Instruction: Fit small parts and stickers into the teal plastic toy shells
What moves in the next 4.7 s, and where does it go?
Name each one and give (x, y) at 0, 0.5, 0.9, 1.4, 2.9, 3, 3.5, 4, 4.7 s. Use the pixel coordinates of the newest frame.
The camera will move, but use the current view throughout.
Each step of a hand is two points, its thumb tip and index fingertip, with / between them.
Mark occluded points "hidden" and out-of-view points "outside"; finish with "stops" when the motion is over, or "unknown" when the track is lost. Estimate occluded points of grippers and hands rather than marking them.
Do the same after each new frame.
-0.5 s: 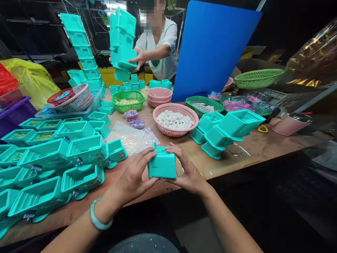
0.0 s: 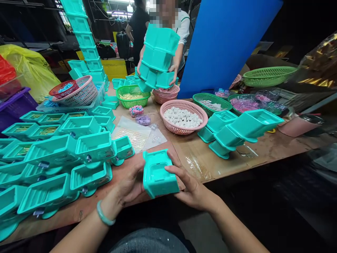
teal plastic toy shell: (160, 174) (156, 173) (141, 162) (141, 162) (143, 163) (143, 163) (144, 164) (145, 164) (147, 164)
small purple plastic part: hidden hidden hidden hidden hidden hidden (149, 169) (153, 163) (151, 164)
left hand: (145, 160)/(158, 156) (145, 167)/(149, 161) (130, 156)/(136, 154) (129, 156)/(135, 155) (143, 161)/(140, 155) (144, 161)/(140, 156) (143, 161)/(141, 156) (145, 162)/(142, 155) (146, 164)/(143, 156)
right hand: (172, 185)/(165, 167) (160, 166)/(159, 156) (151, 130)/(148, 129) unknown

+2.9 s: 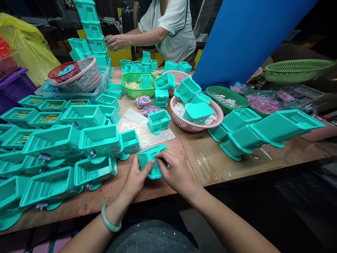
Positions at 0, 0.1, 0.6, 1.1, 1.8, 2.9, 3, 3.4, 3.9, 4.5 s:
teal plastic toy shell: (152, 161) (153, 161) (153, 162) (155, 162) (156, 162) (158, 159) (162, 158) (161, 155) (158, 156) (149, 162)
teal plastic toy shell: (199, 112) (199, 112) (199, 112) (199, 112) (199, 112) (200, 110) (196, 107) (183, 98) (187, 106) (187, 106)
small purple plastic part: hidden hidden (159, 169) (165, 162) (161, 163) (157, 158) (162, 158) (161, 156) (154, 155) (149, 161)
small white plastic part: hidden hidden hidden hidden hidden hidden hidden hidden (193, 118) (162, 156)
left hand: (154, 159)/(149, 152) (154, 159)/(149, 152) (153, 160)/(150, 152) (155, 161)/(151, 152) (157, 163)/(151, 153) (155, 154)/(150, 147) (157, 155)/(153, 146) (156, 152)/(152, 144) (151, 151)/(150, 144) (144, 158)/(143, 151)
right hand: (159, 159)/(155, 162) (159, 160)/(154, 162) (161, 165)/(160, 169) (162, 164)/(163, 166) (162, 163)/(162, 170) (191, 117)/(207, 105) (188, 116)/(207, 101) (188, 102)/(195, 96) (193, 120)/(195, 120) (165, 158)/(164, 161)

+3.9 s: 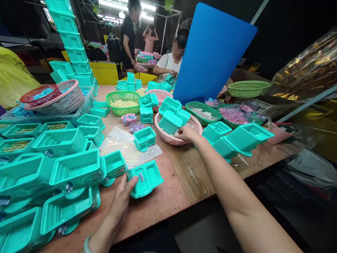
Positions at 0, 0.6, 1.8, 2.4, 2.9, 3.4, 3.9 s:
teal plastic toy shell: (145, 179) (137, 186) (137, 189) (133, 189) (136, 188) (137, 187) (141, 190)
small purple plastic part: (141, 177) (136, 186) (136, 186) (132, 186) (137, 186) (138, 184) (134, 192)
small white plastic part: (177, 133) (149, 178) (147, 183) (142, 183) (146, 183) (147, 183) (148, 189)
clear plastic cover: hidden hidden hidden (163, 165) (156, 181) (156, 176) (148, 189)
left hand: (137, 174)/(137, 165) (130, 183)/(129, 174) (131, 182)/(130, 178) (127, 183)/(125, 177) (133, 185)/(127, 177) (134, 184)/(128, 176) (144, 196)/(125, 170)
right hand: (177, 135)/(179, 135) (153, 180)/(152, 183) (155, 183)/(153, 186) (153, 163)/(160, 169) (155, 173)/(158, 185) (156, 175)/(156, 183) (148, 190)/(147, 176)

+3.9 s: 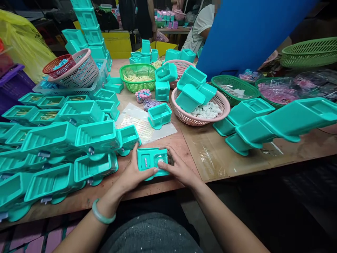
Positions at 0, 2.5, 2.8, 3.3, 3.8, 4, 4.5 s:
teal plastic toy shell: (153, 162) (92, 138) stops
teal plastic toy shell: (160, 115) (155, 121) (151, 167) (142, 164) (139, 161) stops
small purple plastic part: (146, 162) (81, 148) stops
left hand: (156, 166)/(138, 144) (96, 204)/(96, 185) (159, 175)/(146, 147) (133, 161)/(135, 151) (130, 159)/(135, 149) stops
right hand: (160, 162)/(159, 150) (161, 123)/(157, 121) (160, 168)/(153, 168) (153, 106)/(154, 105) (151, 107)/(153, 105) (147, 107)/(148, 103) (147, 105)/(149, 103)

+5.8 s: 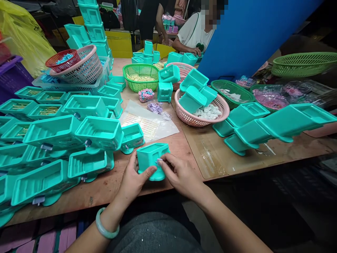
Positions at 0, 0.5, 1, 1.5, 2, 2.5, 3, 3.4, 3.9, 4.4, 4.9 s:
teal plastic toy shell: (153, 160) (154, 161) (154, 160) (155, 160) (152, 160) (146, 161) (149, 161) (149, 162) (147, 161) (152, 156) (163, 153)
small purple plastic part: (160, 161) (161, 159) (162, 159) (162, 159) (155, 157) (142, 159) (148, 160) (150, 161) (146, 159) (150, 154) (163, 150)
clear plastic cover: hidden hidden hidden hidden hidden (167, 124) (168, 154) (166, 154) (168, 157) (170, 151) (182, 149)
left hand: (156, 164)/(145, 148) (158, 165)/(147, 150) (158, 163)/(148, 150) (159, 166)/(149, 151) (153, 160)/(144, 149) (139, 158)/(137, 152) (146, 160)/(138, 150) (149, 162)/(139, 151) (144, 159)/(137, 152) (149, 152)/(143, 147) (163, 148)/(155, 143)
right hand: (160, 161)/(160, 168) (161, 160)/(162, 168) (161, 159)/(161, 167) (162, 160)/(163, 168) (160, 149)/(160, 158) (168, 126)/(164, 120) (167, 147)/(163, 149) (166, 150)/(162, 150) (174, 148)/(168, 145) (196, 126)/(190, 123) (200, 110)/(203, 107)

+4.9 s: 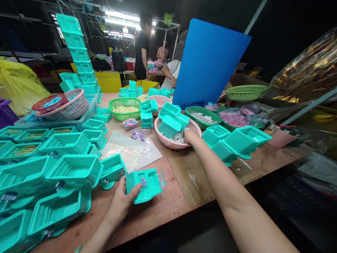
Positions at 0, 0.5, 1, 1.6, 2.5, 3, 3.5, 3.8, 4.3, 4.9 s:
teal plastic toy shell: (143, 186) (133, 194) (131, 200) (133, 201) (134, 201) (132, 210) (128, 207) (126, 216) (96, 211) (108, 205)
small purple plastic part: (143, 182) (135, 191) (132, 197) (135, 199) (132, 200) (123, 210) (118, 207) (116, 218) (109, 221) (99, 225)
small white plastic part: hidden hidden (144, 194) (148, 195) (146, 196) (142, 210) (138, 201) (140, 214) hidden hidden
clear plastic cover: (161, 179) hidden hidden hidden (156, 192) (142, 206) (138, 200) (140, 210) hidden hidden
left hand: (140, 181)/(136, 175) (134, 190)/(127, 181) (131, 194)/(125, 186) (134, 198)/(126, 187) (131, 196)/(128, 186) (138, 205)/(120, 176) (130, 206)/(117, 180) (135, 217)/(117, 181) (109, 222)/(107, 209) (175, 207)/(178, 187)
right hand: (179, 135)/(181, 132) (147, 187)/(148, 190) (149, 188)/(147, 187) (154, 189)/(147, 191) (164, 184)/(153, 180) (139, 200)/(138, 187) (138, 188)/(134, 182) (138, 205)/(137, 186) (121, 215)/(116, 182) (241, 137)/(243, 139)

